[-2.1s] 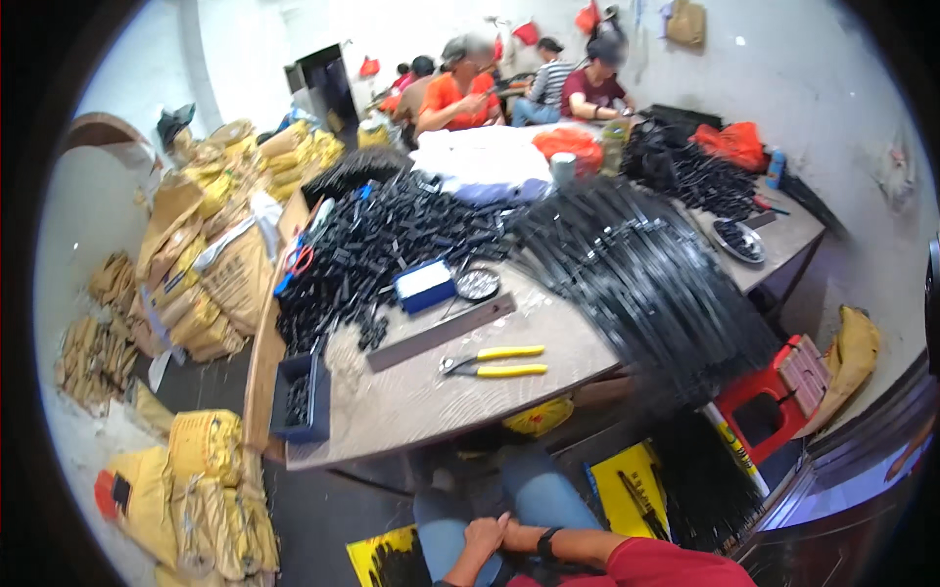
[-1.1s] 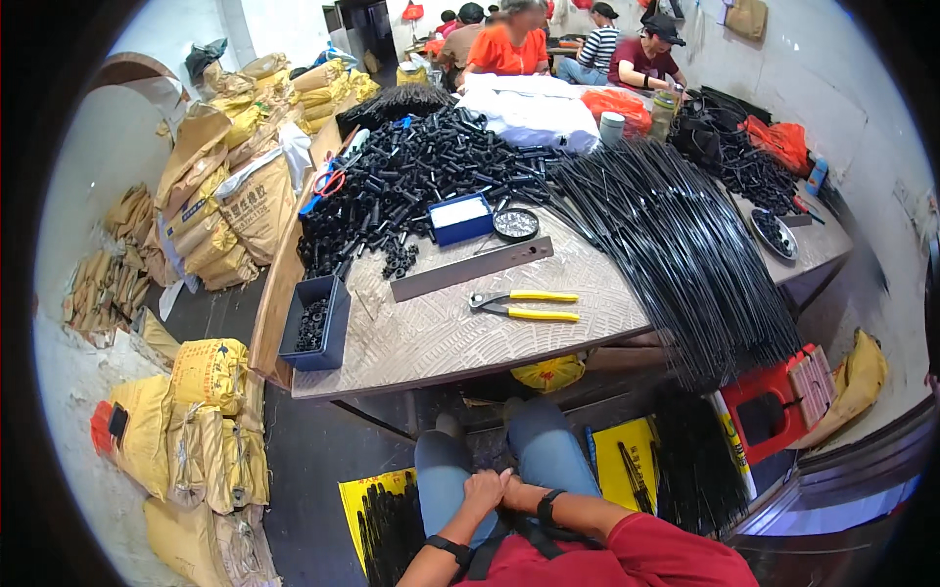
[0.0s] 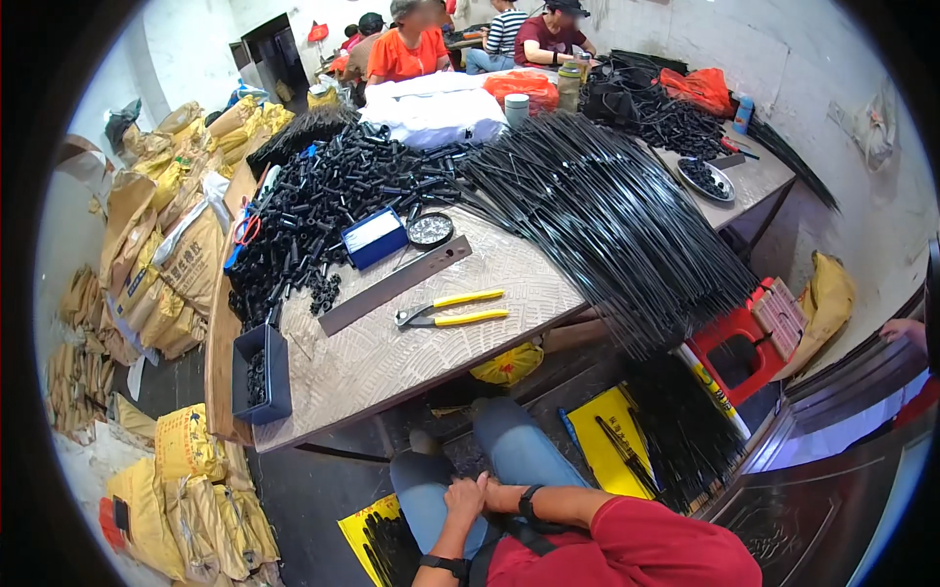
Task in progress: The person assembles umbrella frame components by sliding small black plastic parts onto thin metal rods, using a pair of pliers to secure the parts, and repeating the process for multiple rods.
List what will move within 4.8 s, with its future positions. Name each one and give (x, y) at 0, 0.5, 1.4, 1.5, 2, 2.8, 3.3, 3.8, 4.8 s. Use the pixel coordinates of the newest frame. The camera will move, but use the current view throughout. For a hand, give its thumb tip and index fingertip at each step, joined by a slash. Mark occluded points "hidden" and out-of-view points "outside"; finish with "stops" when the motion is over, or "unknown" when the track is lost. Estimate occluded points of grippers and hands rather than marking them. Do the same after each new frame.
left hand: (486, 474)/(467, 486) (487, 475)/(469, 485) (488, 475)/(471, 486) (488, 474)/(471, 485) (489, 475)/(474, 490) (488, 473)/(475, 487) (490, 473)/(475, 487) (491, 473)/(478, 488) (548, 447)/(531, 458)
right hand: (470, 508)/(467, 502) (469, 505)/(466, 501) (472, 502)/(470, 498) (472, 502)/(470, 498) (485, 499)/(482, 495) (483, 500)/(481, 496) (486, 503)/(483, 499) (485, 502)/(483, 499) (527, 456)/(530, 451)

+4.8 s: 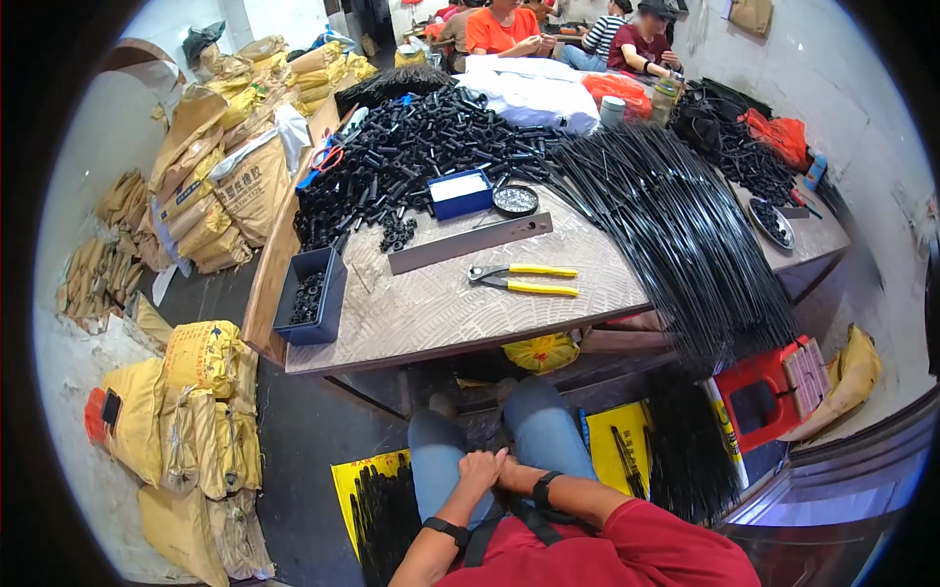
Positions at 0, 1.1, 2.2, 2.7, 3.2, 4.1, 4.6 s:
left hand: (528, 451)/(509, 460) (469, 468)/(455, 479) (484, 459)/(470, 471) stops
right hand: (501, 463)/(504, 459) (466, 503)/(455, 493) (486, 479)/(473, 471) (489, 478)/(475, 471) (489, 480)/(475, 472) stops

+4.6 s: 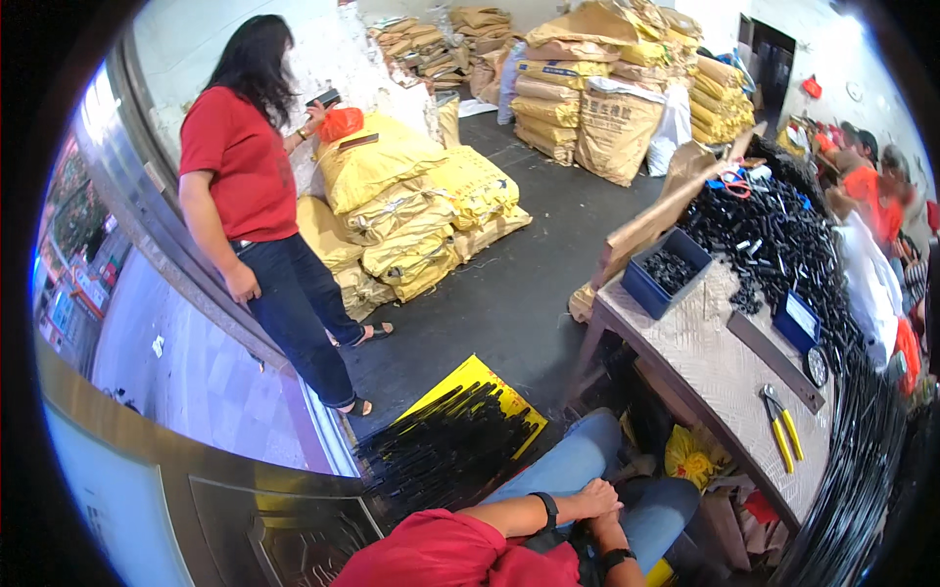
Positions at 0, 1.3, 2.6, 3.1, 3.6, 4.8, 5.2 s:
bundle of black umbrella ribs: hidden hidden hidden (857, 456) (903, 442) hidden (828, 231)
left hand: (620, 508)/(601, 500) (607, 484)/(598, 472) (599, 486)/(598, 480) (598, 484)/(596, 480) (596, 482)/(595, 477) (616, 473)/(615, 470) (737, 464)/(743, 456)
right hand: (582, 515)/(586, 502) (572, 493)/(576, 487) (839, 455)/(843, 453) (847, 454)/(851, 458) (903, 421)/(900, 427) unknown

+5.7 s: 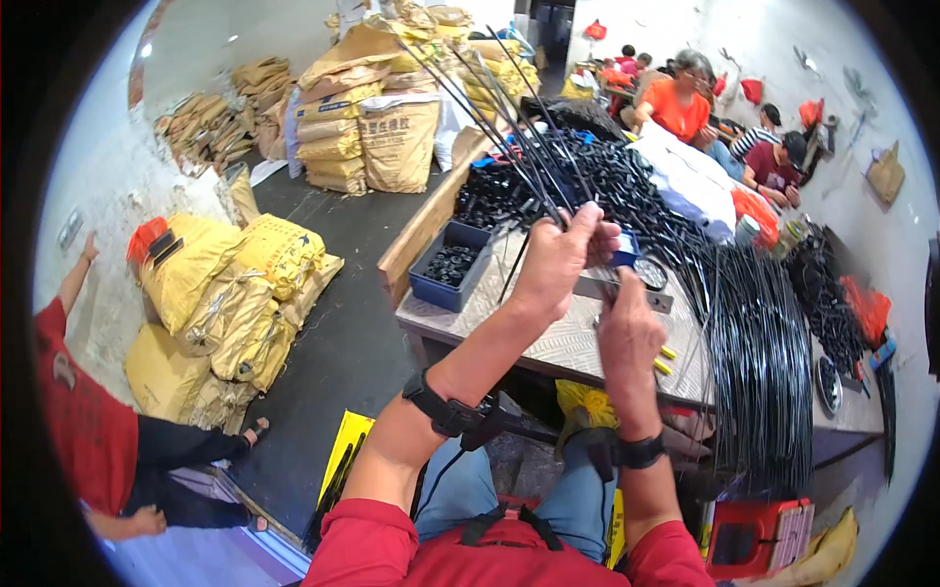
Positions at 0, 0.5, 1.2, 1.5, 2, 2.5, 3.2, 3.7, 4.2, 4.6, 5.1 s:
bundle of black umbrella ribs: (555, 213) (601, 280) (504, 233) (505, 261) (616, 282) (567, 244) (608, 278) (596, 268) (602, 270) (601, 287) (578, 289)
left hand: (596, 209)/(605, 222) (616, 291)/(627, 285) (532, 231)/(547, 242) (527, 213)/(552, 236) (615, 264)/(631, 279) (577, 227)/(591, 230) (621, 282)/(635, 269) (609, 264)/(620, 246) (610, 275)/(625, 260) (613, 272)/(624, 265) (598, 280)/(605, 283)
right hand: (610, 289)/(620, 280) (598, 343)/(582, 344) (671, 297)/(658, 303) (696, 291)/(678, 296) (601, 334)/(604, 332) (721, 319)/(724, 321) (656, 249)/(665, 242) (624, 284)/(629, 261) (609, 315)/(605, 320) (600, 327)/(577, 326) (592, 372)/(565, 371)

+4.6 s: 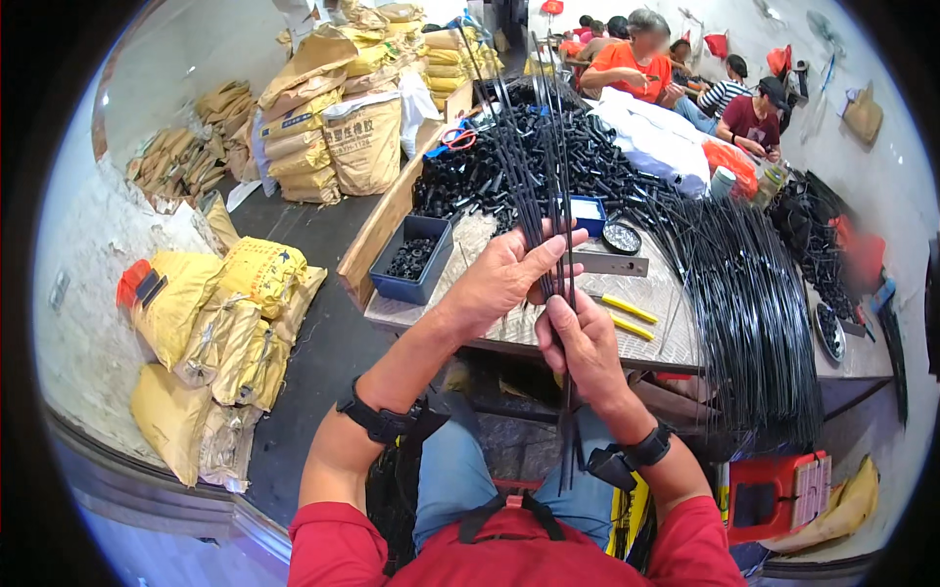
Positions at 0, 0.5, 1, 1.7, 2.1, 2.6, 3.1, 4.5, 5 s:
bundle of black umbrella ribs: (552, 257) (524, 262) (524, 279) (535, 328) (541, 312) (540, 314) (536, 322) (530, 331) (535, 333)
left hand: (560, 239)/(577, 231) (546, 249)/(556, 252) (517, 218)/(535, 201) (540, 376)/(555, 317) (543, 363)/(551, 317) (543, 358)/(553, 314) (529, 344)/(551, 309) (523, 345)/(545, 305) (537, 349)/(549, 306)
right hand: (557, 299)/(535, 301) (548, 346)/(523, 348) (532, 379)/(519, 378) (547, 407)/(557, 403) (665, 328)/(676, 327) (580, 212)/(581, 212) (577, 214)/(576, 214) (563, 240)/(558, 236) (565, 234)/(564, 224)

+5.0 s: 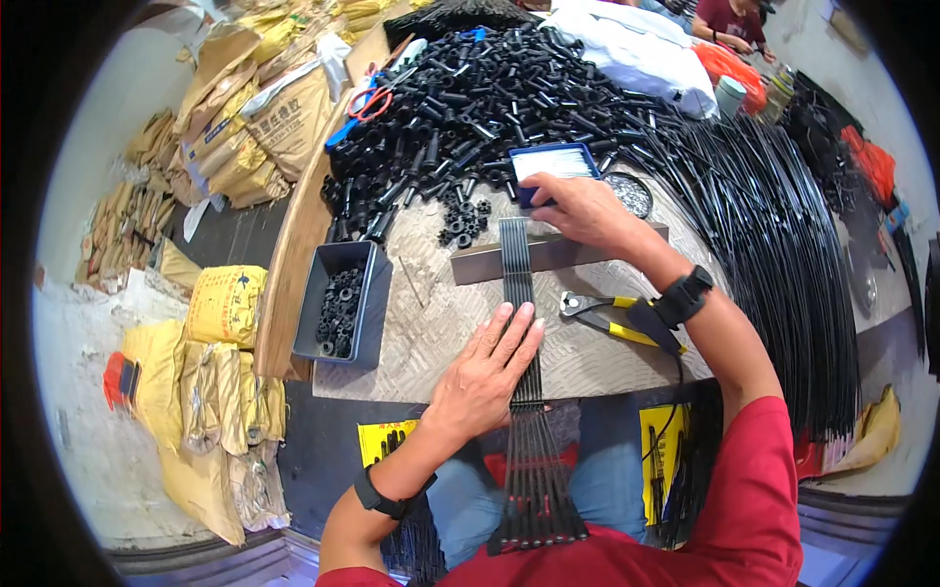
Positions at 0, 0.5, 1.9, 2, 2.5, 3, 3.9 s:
bundle of black umbrella ribs: (524, 367) (529, 369) (521, 393) (521, 395) (521, 395) (521, 396) hidden
thin metal wire: (514, 219) (502, 217) (510, 242) (512, 241) (516, 243) (521, 243) (509, 247)
left hand: (531, 383)/(537, 326) (533, 387)/(537, 322) (551, 437)/(533, 356) (550, 436)/(533, 357) unknown
right hand: (540, 207)/(536, 192) (560, 166)/(561, 163) (557, 231)/(542, 231) (557, 229)/(542, 229) (562, 230)/(545, 227) (552, 230)/(540, 229) (555, 228)/(555, 223)

